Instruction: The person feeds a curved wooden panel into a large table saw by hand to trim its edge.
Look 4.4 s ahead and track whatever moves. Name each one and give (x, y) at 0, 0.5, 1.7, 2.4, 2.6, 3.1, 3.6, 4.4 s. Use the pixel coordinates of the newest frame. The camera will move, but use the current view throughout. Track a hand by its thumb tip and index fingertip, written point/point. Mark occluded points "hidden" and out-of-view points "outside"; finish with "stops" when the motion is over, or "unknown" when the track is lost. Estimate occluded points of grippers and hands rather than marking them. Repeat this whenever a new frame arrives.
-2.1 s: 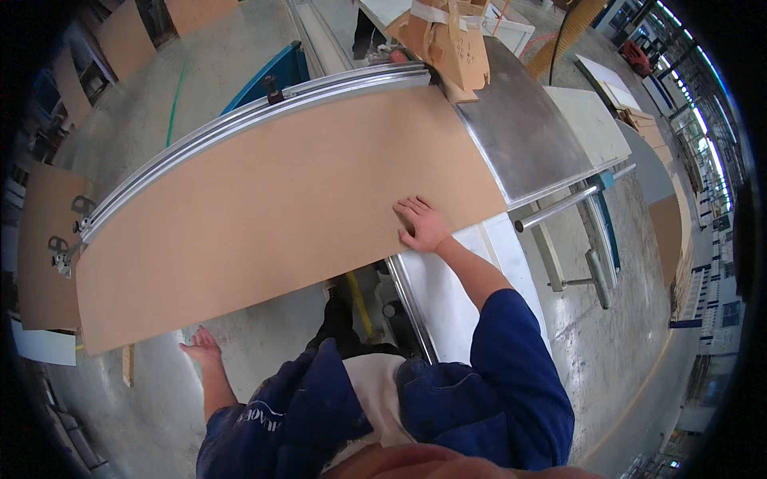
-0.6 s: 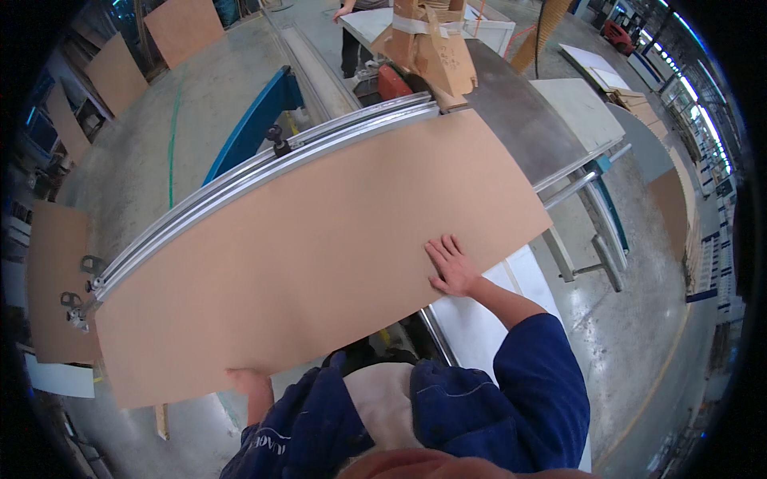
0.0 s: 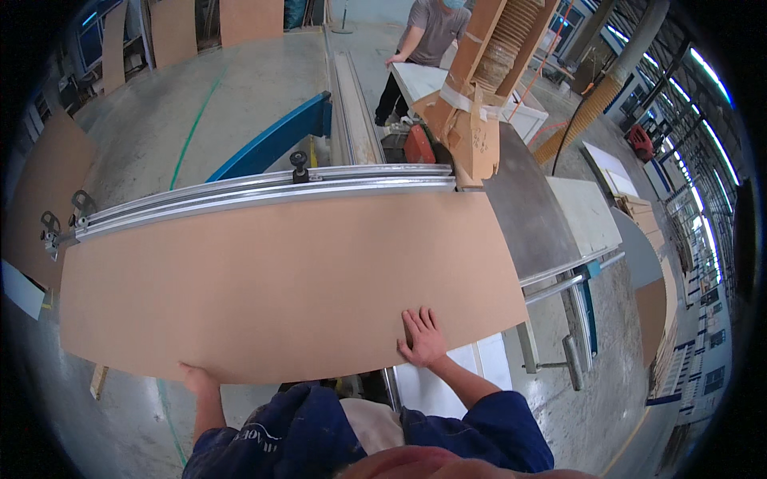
large brown wooden panel: (288, 285) (266, 302) (290, 281) (334, 271) (335, 261) (341, 258) (342, 243) (318, 200)
sliding saw table with aluminium fence: (431, 389) (431, 389) (435, 388) (422, 380) (419, 372) (419, 359) (414, 334) (397, 277)
left hand: (182, 360)/(190, 357) (189, 359)/(195, 362) (227, 361)/(233, 360) (375, 340)/(372, 335) (373, 331)/(372, 327) (369, 324)/(367, 320) (366, 302)/(364, 301) (355, 251)/(352, 255)
right hand: (402, 340)/(409, 310) (406, 341)/(408, 316) (397, 332)/(399, 309) (392, 317)/(393, 296) (390, 309)/(392, 289) (383, 301)/(385, 283) (381, 278)/(383, 261) (368, 228)/(370, 212)

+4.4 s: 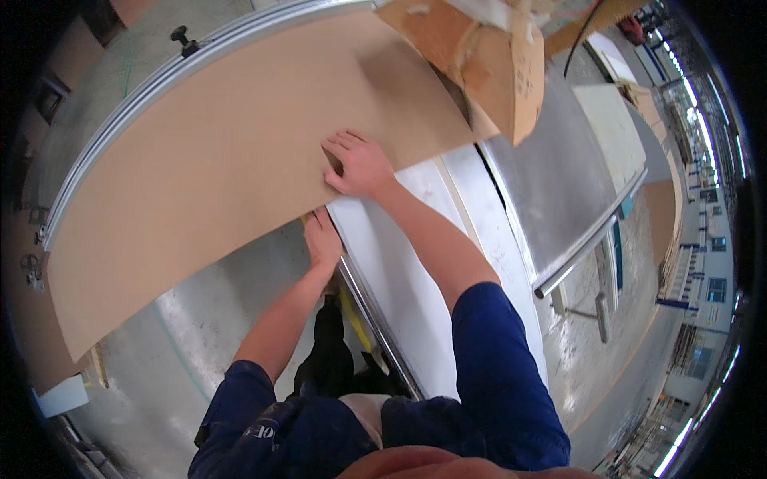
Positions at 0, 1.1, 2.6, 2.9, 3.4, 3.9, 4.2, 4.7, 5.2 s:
large brown wooden panel: (246, 153) (210, 168) (269, 319) (273, 324) (279, 317) (278, 332) (293, 325) (285, 320) (278, 324)
sliding saw table with aluminium fence: (383, 239) (404, 254) (467, 421) stops
left hand: (319, 204)/(320, 202) (336, 215)/(334, 211) (178, 418)/(183, 405) (184, 425)/(191, 414) (181, 424)/(186, 409) (202, 424)/(215, 410) (212, 422)/(221, 407) (218, 409)/(221, 400) (216, 419)/(222, 402)
right hand: (329, 169)/(328, 144) (344, 180)/(341, 143) (425, 347)/(423, 322) (429, 354)/(427, 329) (428, 354)/(427, 329) (448, 340)/(450, 310) (418, 357)/(420, 326) (418, 354)/(417, 328) (416, 351)/(412, 328)

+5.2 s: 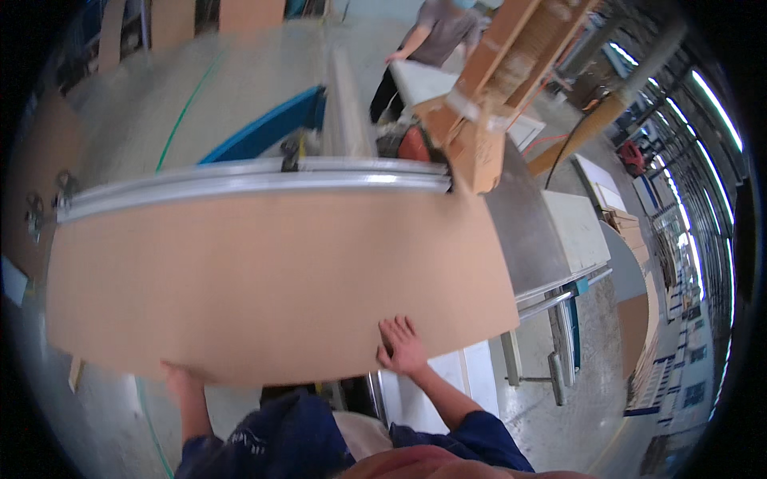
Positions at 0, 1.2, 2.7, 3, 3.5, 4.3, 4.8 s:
large brown wooden panel: (278, 285) (296, 280) (340, 287) (337, 283) (336, 273) (319, 209) (313, 197)
sliding saw table with aluminium fence: (419, 398) (423, 406) (408, 388) (408, 382) (404, 370) (386, 307) (382, 301)
left hand: (161, 357)/(175, 351) (180, 353)/(179, 350) (353, 347)/(349, 340) (356, 344)/(353, 338) (353, 332)/(349, 327) (346, 270)/(342, 271) (346, 262)/(341, 264)
right hand: (382, 346)/(384, 321) (382, 340)/(382, 316) (370, 327)/(370, 309) (372, 323)/(372, 306) (367, 312)/(368, 294) (358, 247)/(359, 233) (357, 239)/(359, 222)

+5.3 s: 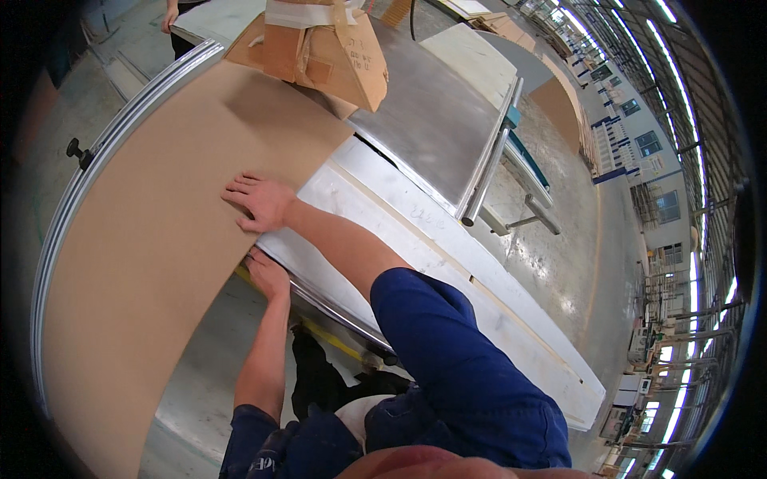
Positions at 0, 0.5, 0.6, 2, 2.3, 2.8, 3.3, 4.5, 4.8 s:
large brown wooden panel: (168, 210) (201, 274) (213, 284) (282, 351) (287, 355) (295, 364) (291, 356) (271, 380) (272, 370)
sliding saw table with aluminium fence: (324, 266) (375, 287) (382, 293) (465, 351) (460, 342) (460, 342) (460, 342) (460, 342) (447, 337)
left hand: (254, 245)/(252, 245) (303, 286)/(294, 282) (313, 292)/(303, 288) outside outside (287, 473)/(272, 462) (286, 476)/(276, 463) outside/(275, 473) outside/(272, 471)
right hand: (242, 221)/(227, 192) (293, 264)/(273, 233) (305, 272)/(285, 242) (401, 340)/(384, 316) (408, 332)/(393, 306) (416, 303)/(409, 272) (401, 332)/(384, 304) (392, 321)/(376, 303) (394, 321)/(379, 304)

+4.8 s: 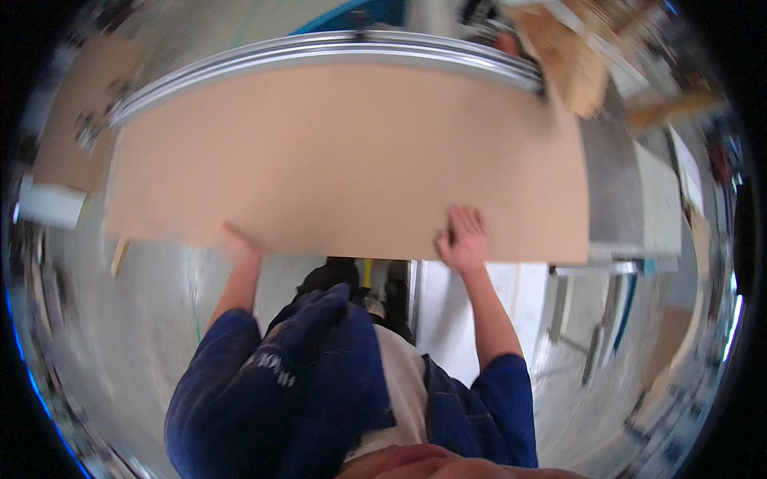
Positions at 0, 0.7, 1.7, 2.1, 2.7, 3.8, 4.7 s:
large brown wooden panel: (345, 158) (405, 162) (399, 131) (394, 112) (388, 76) (357, 34) (296, 39)
sliding saw table with aluminium fence: (449, 302) (439, 305) (443, 263) (444, 240) (445, 195) (443, 140) (445, 161)
left hand: (220, 226)/(229, 224) (407, 243)/(404, 234) (405, 205)/(404, 202) (407, 184)/(404, 182) (409, 142)/(407, 143) (407, 94)/(403, 102) (399, 117)/(393, 124)
right hand: (444, 232)/(450, 209) (441, 223)/(446, 202) (437, 185)/(442, 166) (435, 161)/(440, 145) (432, 123)/(438, 107) (429, 74)/(431, 59) (421, 91)/(427, 66)

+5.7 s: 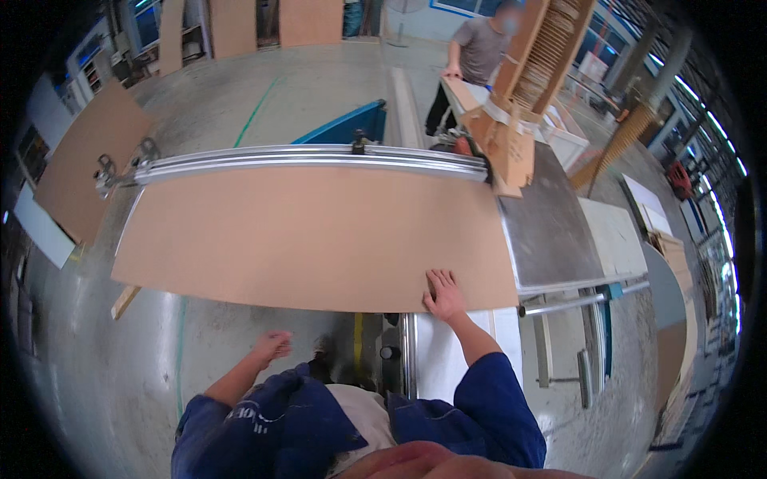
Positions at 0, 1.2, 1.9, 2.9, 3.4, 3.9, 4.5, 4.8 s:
large brown wooden panel: (321, 237) (286, 253) (260, 326) (271, 306) (312, 266) (356, 268) (372, 263) (369, 262)
sliding saw table with aluminium fence: (449, 350) (442, 405) stops
left hand: (289, 334)/(289, 336) (152, 288)/(161, 284) (164, 371)/(169, 366) (143, 343)/(149, 338) (173, 301)/(173, 289) (223, 304)/(234, 301) (224, 297)/(239, 297) (223, 297)/(237, 294)
right hand: (428, 293)/(433, 272) (267, 360)/(290, 356) (224, 388)/(217, 381) (330, 368)/(334, 358) (345, 329)/(341, 336) (413, 349)/(432, 306) (410, 343)/(423, 297) (411, 337)/(424, 291)

